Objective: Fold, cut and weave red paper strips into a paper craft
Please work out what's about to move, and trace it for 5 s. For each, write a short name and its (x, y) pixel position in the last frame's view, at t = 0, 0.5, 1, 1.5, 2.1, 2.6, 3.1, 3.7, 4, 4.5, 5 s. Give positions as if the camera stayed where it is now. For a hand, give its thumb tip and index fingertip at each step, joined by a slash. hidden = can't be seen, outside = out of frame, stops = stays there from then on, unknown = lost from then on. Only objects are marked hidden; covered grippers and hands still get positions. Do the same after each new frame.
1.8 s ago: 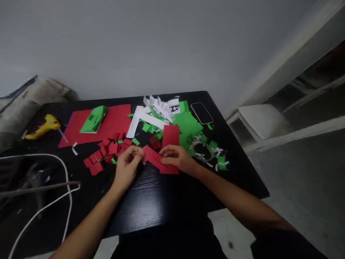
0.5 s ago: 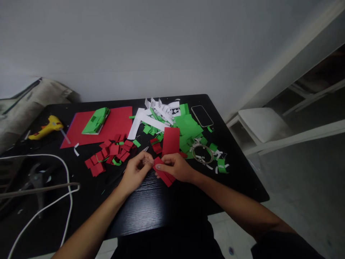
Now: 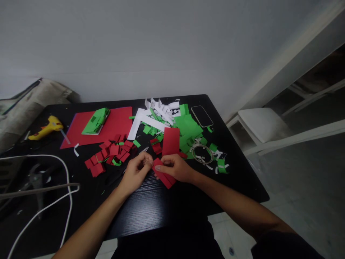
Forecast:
folded red paper strip: (164, 175) (159, 174) (160, 174) (156, 177) (156, 169) (159, 166) (156, 166) (155, 165) (152, 164) (153, 169) (154, 167)
left hand: (154, 160)/(151, 165) (153, 157)/(151, 162) (153, 156)/(153, 160) (157, 160)/(155, 160) (152, 163)/(155, 157) (155, 166)/(157, 156) (163, 176)/(161, 153) (158, 170)/(161, 155) (157, 166)/(160, 155) (154, 163)/(158, 158) (143, 158)/(155, 155)
right hand: (154, 169)/(156, 171) (160, 176)/(154, 156) (157, 167)/(157, 156) (157, 167)/(156, 160) (161, 156)/(161, 152) (163, 156)/(161, 150) (161, 156)/(162, 151) (161, 158)/(161, 153) (159, 160)/(161, 156) (157, 162)/(157, 160) (159, 157)/(159, 152)

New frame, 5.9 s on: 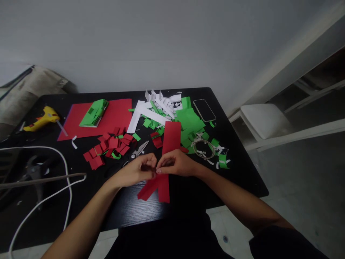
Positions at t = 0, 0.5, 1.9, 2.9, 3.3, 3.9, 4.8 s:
folded red paper strip: (158, 183) (160, 170) (160, 166) (159, 174) (158, 176) (165, 179) (164, 179)
left hand: (156, 176)/(153, 170) (157, 166)/(155, 162) (159, 163)/(152, 164) (157, 167)/(158, 167) (158, 168)/(156, 164) (155, 160)/(159, 159) (155, 172)/(157, 172)
right hand: (157, 174)/(156, 171) (160, 162)/(158, 157) (161, 158)/(160, 158) (158, 164)/(159, 164) (157, 167)/(159, 164) (160, 165)/(160, 163) (160, 171)/(157, 166)

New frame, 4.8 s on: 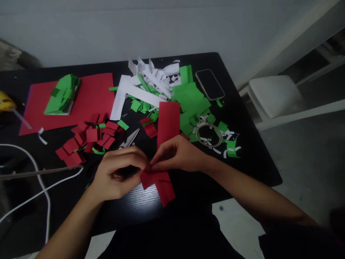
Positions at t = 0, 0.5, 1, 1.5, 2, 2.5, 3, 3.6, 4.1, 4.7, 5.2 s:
folded red paper strip: (158, 182) (151, 197) (158, 193) (159, 194) (157, 186) (154, 180) (157, 179) (143, 164) (142, 169) (148, 175) (150, 172)
left hand: (146, 172)/(148, 173) (144, 171)/(148, 176) (144, 170)/(150, 176) (146, 173)/(152, 175) (143, 170)/(146, 175) (146, 169)/(142, 174) (148, 171)/(149, 165) (146, 157)/(147, 156) (148, 160)/(145, 160) (151, 167)/(152, 164) (151, 167)/(155, 160)
right hand: (152, 173)/(149, 164) (152, 181)/(150, 170) (152, 180)/(152, 170) (154, 176)/(153, 164) (151, 178)/(152, 163) (149, 172)/(151, 160) (149, 166)/(153, 152) (149, 157)/(150, 154) (148, 172)/(143, 158) (148, 174)/(144, 157) (150, 167)/(146, 153)

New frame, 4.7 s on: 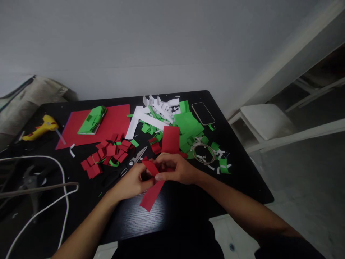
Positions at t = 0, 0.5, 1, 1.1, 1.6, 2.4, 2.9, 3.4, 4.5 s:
folded red paper strip: (154, 183) (155, 182) (157, 181) (157, 180) (152, 166) (160, 172) (163, 176) (162, 183) (156, 178)
left hand: (156, 178)/(156, 176) (156, 179)/(159, 173) (157, 178)/(162, 170) (157, 177)/(159, 172) (149, 166)/(147, 166) (149, 164)/(154, 164) (151, 166)/(152, 172) (157, 169)/(158, 168) (154, 169)/(156, 167)
right hand: (154, 180)/(152, 168) (156, 175)/(154, 165) (159, 171)/(158, 161) (158, 171)/(158, 161) (159, 168)/(161, 159) (157, 162)/(161, 160) (159, 165)/(160, 164) (159, 170)/(162, 170) (157, 169)/(157, 163)

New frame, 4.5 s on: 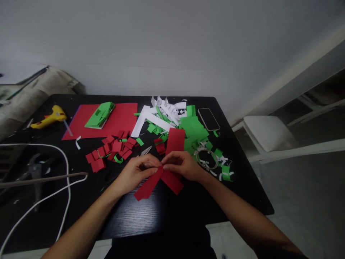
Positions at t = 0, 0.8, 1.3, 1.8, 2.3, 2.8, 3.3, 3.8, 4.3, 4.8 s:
folded red paper strip: (160, 178) (161, 177) (160, 176) (165, 188) (169, 185) (169, 164) (170, 161) (167, 160) (165, 157) (158, 153)
left hand: (159, 169)/(160, 167) (159, 166)/(159, 166) (158, 166)/(160, 167) (161, 170)/(160, 169) (159, 171)/(160, 171) (160, 143)/(159, 139) (158, 134)/(161, 132) (160, 134)/(159, 137) (158, 135)/(159, 139) (154, 133)/(153, 141)
right hand: (162, 169)/(162, 163) (162, 171)/(162, 166) (162, 172)/(162, 166) (159, 181)/(163, 166) (164, 170)/(161, 167) (163, 143)/(160, 140) (166, 133)/(161, 129) (164, 133)/(160, 131) (161, 134)/(161, 134) (157, 127)/(156, 132)

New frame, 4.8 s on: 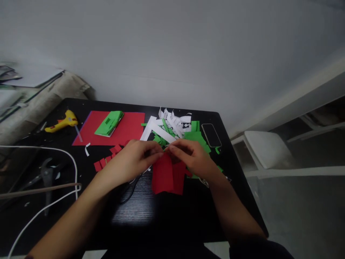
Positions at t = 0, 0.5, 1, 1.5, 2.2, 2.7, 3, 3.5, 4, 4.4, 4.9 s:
folded red paper strip: (166, 174) (163, 171) (162, 172) (163, 172) (170, 180) (172, 178) (168, 176) (166, 170) (168, 169) (168, 166) (169, 180)
left hand: (163, 154)/(162, 159) (166, 152)/(164, 157) (165, 153)/(164, 158) (164, 150)/(165, 152) (165, 155)/(161, 159) (167, 157)/(168, 161) (167, 154)/(165, 159) (162, 149)/(168, 149) (161, 150)/(166, 151) (164, 150)/(165, 148) (166, 156)/(164, 156)
right hand: (168, 150)/(165, 153) (166, 159)/(168, 153) (167, 158)/(168, 152) (168, 153)/(167, 147) (164, 162)/(165, 154) (171, 158)/(169, 160) (170, 150)/(169, 153) (168, 155)/(169, 148) (166, 154)/(170, 150) (167, 153)/(170, 149) (165, 161)/(167, 153)

